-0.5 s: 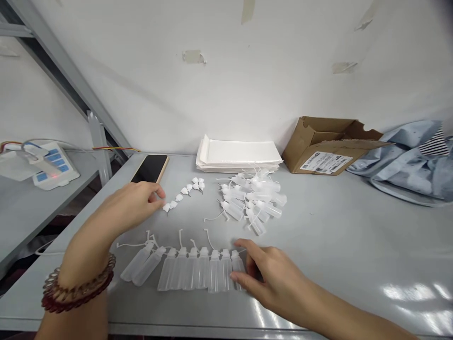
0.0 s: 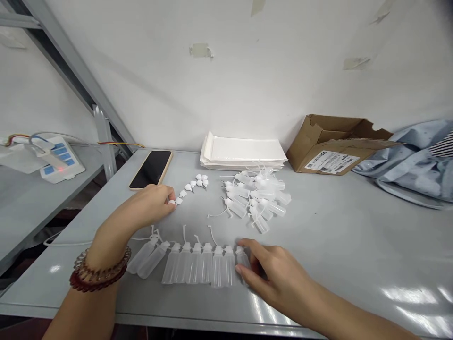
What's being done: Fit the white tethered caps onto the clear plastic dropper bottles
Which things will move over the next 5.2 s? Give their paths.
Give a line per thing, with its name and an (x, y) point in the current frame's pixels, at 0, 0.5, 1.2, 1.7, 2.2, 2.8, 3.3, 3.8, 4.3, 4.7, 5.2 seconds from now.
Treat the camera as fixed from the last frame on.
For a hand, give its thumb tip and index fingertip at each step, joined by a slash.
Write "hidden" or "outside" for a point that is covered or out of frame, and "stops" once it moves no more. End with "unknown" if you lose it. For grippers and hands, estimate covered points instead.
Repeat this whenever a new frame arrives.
clear plastic dropper bottle: (243, 263) (244, 263) (256, 242) (263, 244) (267, 243) (266, 244) (266, 242) (267, 242) (266, 248) (263, 251) (266, 247)
white needle-tip cap: (172, 202) (166, 189) (227, 222) (246, 237) (251, 239) (248, 237) (249, 237) (250, 237) (249, 244) stops
left hand: (175, 204)/(171, 208) (171, 189)/(169, 196) (229, 228)/(230, 226) (250, 234)/(250, 239) (247, 246)/(259, 241) (251, 241)/(250, 240) (248, 242)/(248, 244) (254, 241)/(251, 247) (251, 248)/(242, 259) (252, 240)/(227, 260) (253, 250)/(239, 265)
right hand: (242, 268)/(235, 250) (240, 272)/(239, 253) (251, 247)/(243, 236) (253, 252)/(250, 234) (259, 238)/(257, 239) (255, 243)/(255, 241) (256, 242)/(256, 240) (257, 244)/(258, 241) (254, 256)/(258, 251) (252, 260)/(255, 249) (257, 254)/(259, 249)

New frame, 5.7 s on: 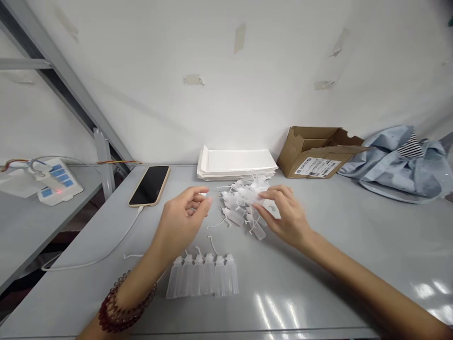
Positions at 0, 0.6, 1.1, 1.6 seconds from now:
left hand: (213, 197)/(211, 192) (179, 208)/(177, 210) (176, 217)/(174, 222) (182, 216)/(179, 223)
right hand: (257, 204)/(258, 200) (242, 244)/(240, 246) (222, 305)/(226, 258) (231, 286)/(225, 261)

